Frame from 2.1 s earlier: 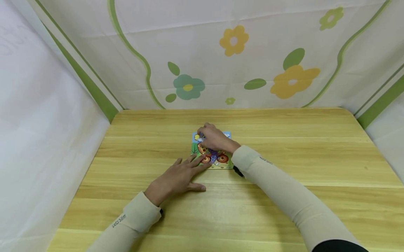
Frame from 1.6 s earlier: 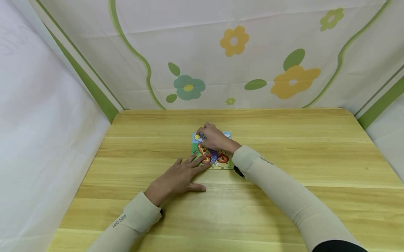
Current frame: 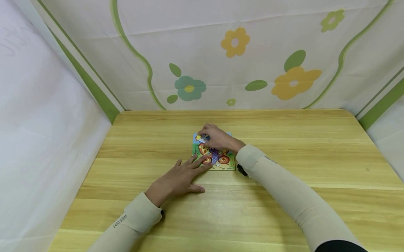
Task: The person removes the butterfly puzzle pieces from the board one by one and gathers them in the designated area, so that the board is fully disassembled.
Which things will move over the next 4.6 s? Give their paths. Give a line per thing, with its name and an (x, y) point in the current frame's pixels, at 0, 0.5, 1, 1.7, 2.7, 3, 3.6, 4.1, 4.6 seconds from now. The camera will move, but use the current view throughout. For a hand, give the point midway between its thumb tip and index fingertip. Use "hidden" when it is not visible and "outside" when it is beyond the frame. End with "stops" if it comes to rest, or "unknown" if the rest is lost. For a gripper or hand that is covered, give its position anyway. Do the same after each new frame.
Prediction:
sun and cloud puzzle piece: (203, 140) (203, 139) (211, 135) (239, 131) (248, 129) stops
right hand: (199, 140) (199, 139) (208, 135) (238, 130) (248, 128) (248, 128) (248, 128) (247, 127) (230, 129)

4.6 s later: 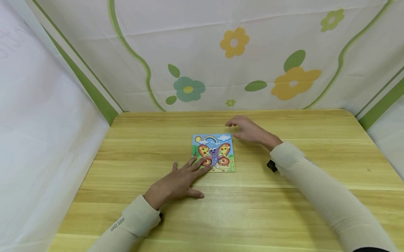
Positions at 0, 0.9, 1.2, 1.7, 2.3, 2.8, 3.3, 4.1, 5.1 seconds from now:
right hand: (230, 130) (214, 138) (209, 142) stops

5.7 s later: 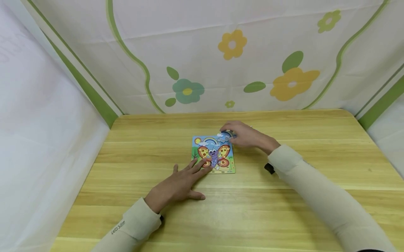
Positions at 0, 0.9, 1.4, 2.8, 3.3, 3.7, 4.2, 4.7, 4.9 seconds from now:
rainbow puzzle piece: (227, 134) (262, 127) (265, 129) (264, 129) stops
right hand: (225, 136) (262, 127) (267, 128) (266, 129) (266, 129) (266, 130) (266, 129) (260, 127) unknown

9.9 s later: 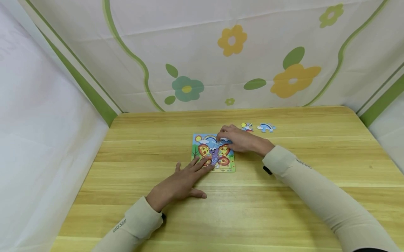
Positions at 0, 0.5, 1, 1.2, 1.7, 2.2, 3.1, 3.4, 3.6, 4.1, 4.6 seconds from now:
cloud and wingtip puzzle piece: (224, 141) (226, 142) (238, 138) (246, 136) (265, 130) (281, 127) (291, 129) stops
right hand: (222, 145) (223, 145) (235, 141) (244, 137) (262, 132) (278, 130) (289, 130) stops

